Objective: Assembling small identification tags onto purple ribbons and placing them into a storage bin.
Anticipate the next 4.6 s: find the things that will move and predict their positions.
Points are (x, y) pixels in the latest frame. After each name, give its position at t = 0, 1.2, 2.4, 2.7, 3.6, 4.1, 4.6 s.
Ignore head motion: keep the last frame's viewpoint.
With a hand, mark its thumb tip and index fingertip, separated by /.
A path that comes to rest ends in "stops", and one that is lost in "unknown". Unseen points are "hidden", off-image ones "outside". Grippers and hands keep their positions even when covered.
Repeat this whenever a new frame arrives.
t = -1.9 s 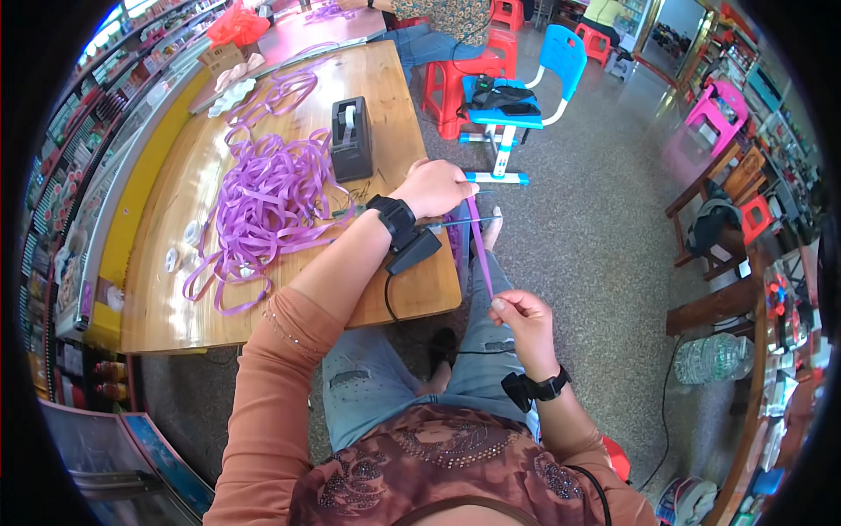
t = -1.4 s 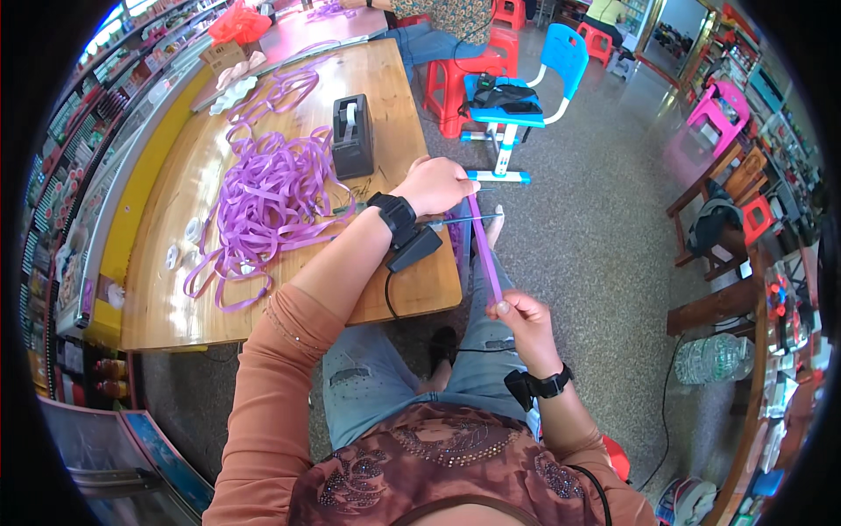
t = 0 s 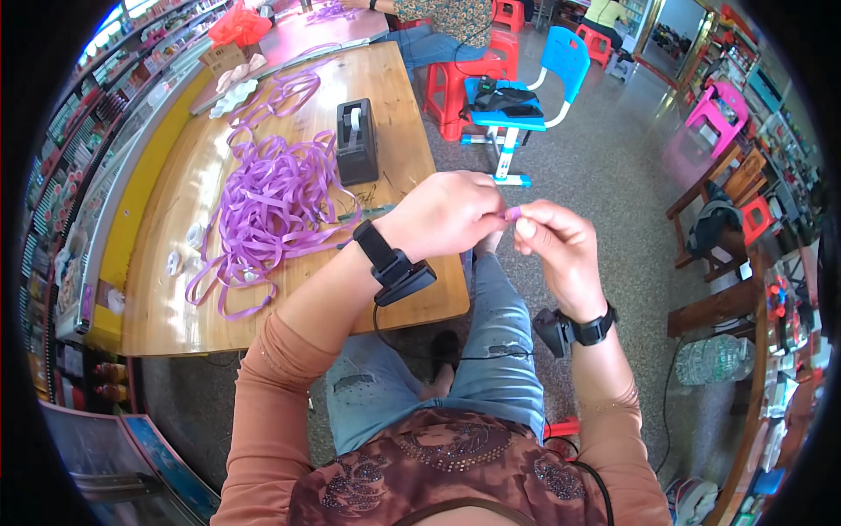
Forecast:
purple ribbon: (511, 213) (477, 201) (478, 217) (480, 220) (479, 236) (486, 225) hidden
left hand: (497, 232)/(489, 221) (475, 189)/(475, 186) (473, 197)/(464, 194) (476, 193)/(456, 200) (471, 238)/(478, 220) (487, 228)/(484, 220) (494, 210)/(498, 208)
right hand: (523, 225)/(512, 213) (476, 186)/(475, 188) (468, 243)/(468, 239) (484, 246)/(486, 242) (487, 232)/(483, 232) (509, 194)/(505, 200) (369, 129)/(379, 137)

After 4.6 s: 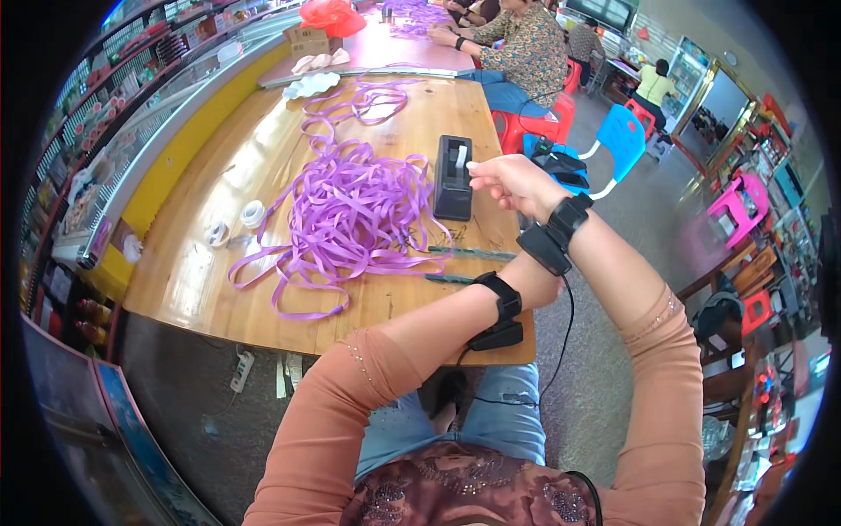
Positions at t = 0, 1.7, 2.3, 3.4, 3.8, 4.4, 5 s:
small piece of clear tape: (463, 159) (476, 207) (560, 275) hidden hidden hidden hidden
left hand: (555, 273)/(560, 272) (583, 282)/(588, 273) (541, 285)/(542, 284) (536, 302)/(538, 299) stops
right hand: (468, 169)/(470, 178) (479, 207)/(485, 213) (567, 270)/(565, 274) (548, 276)/(552, 273) (549, 274)/(554, 269) (549, 274)/(556, 271) (553, 272)/(550, 267)

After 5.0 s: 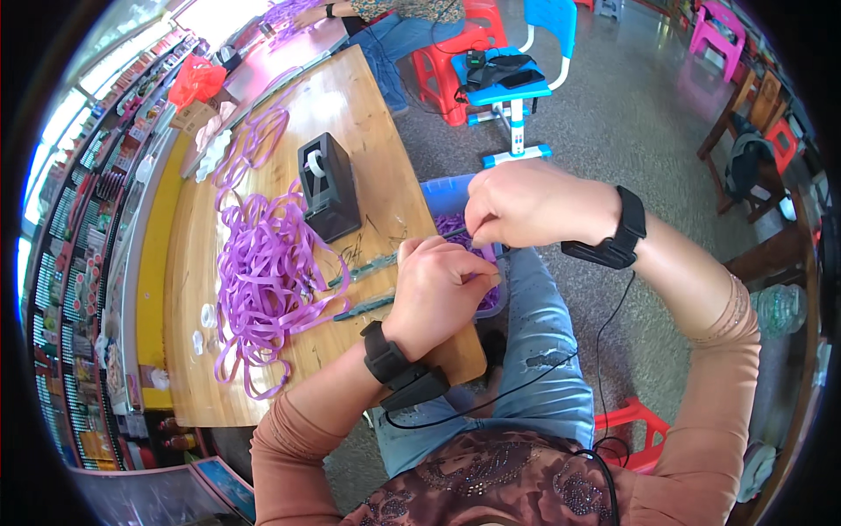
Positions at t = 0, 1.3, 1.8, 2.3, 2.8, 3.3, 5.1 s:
right hand: (489, 236)/(486, 229) (502, 195)/(509, 204) (502, 217)/(478, 247) (487, 237)/(484, 244) (490, 241)/(479, 246) (490, 248)/(466, 248) (511, 218)/(495, 245)

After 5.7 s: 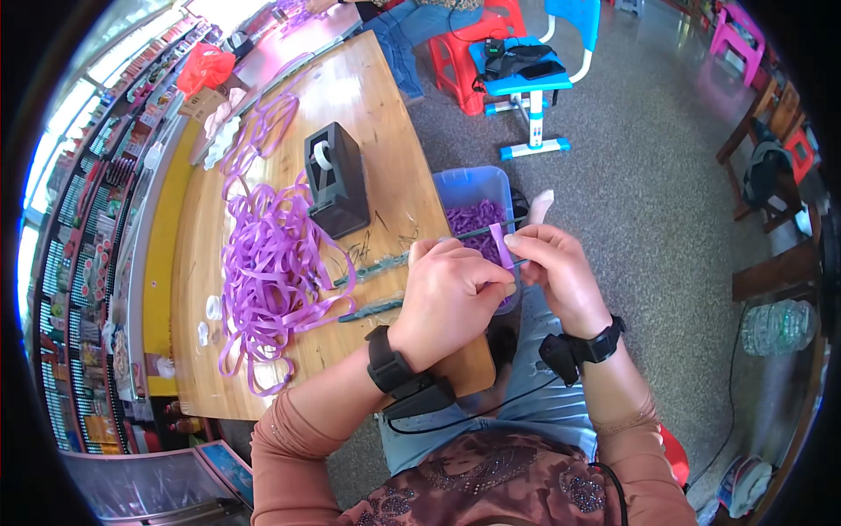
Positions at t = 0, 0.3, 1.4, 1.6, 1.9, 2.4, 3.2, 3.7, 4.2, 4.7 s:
purple ribbon: (502, 247) (501, 248) (541, 249) (561, 272) (548, 342) (535, 325) (553, 289) hidden hidden hidden
left hand: (498, 285)/(504, 282) (502, 285)/(505, 284) (511, 281)/(511, 274) (510, 270)/(511, 251) (539, 308)/(555, 299) (533, 288)/(543, 283) (518, 254)/(521, 254) (519, 244)/(523, 244) (537, 244)/(535, 234) (548, 218)/(557, 204)
right hand: (513, 240)/(511, 243) (512, 248)/(503, 249) (535, 226)/(532, 243) (564, 251)/(553, 268) (561, 308)/(539, 332) (561, 308)/(546, 332) (554, 315)/(559, 312) (506, 263)/(507, 267) (345, 221)/(355, 203) (289, 236)/(285, 226)

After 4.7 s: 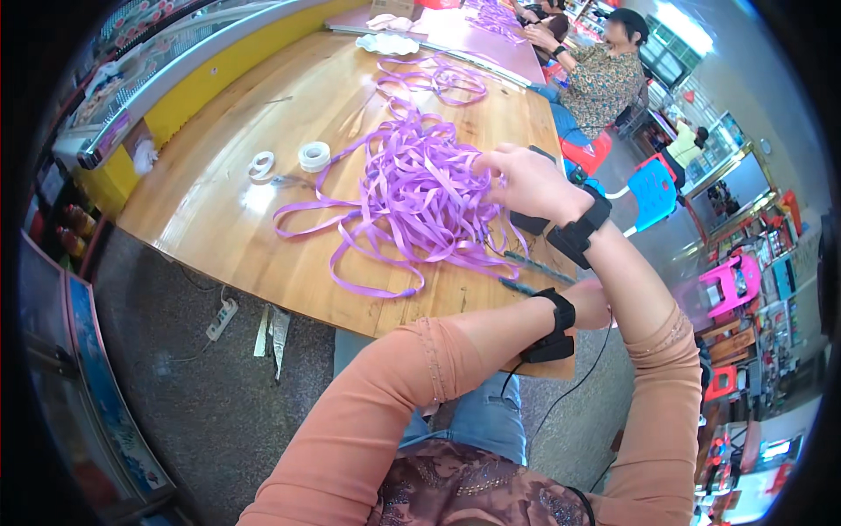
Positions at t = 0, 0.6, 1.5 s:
purple ribbon: (481, 178) (633, 119) (639, 369)
left hand: (613, 310)/(620, 306) (619, 323)/(607, 324) (635, 370)/(624, 379)
right hand: (490, 187)/(490, 177) (702, 73)/(684, 69) (666, 355)/(661, 361)

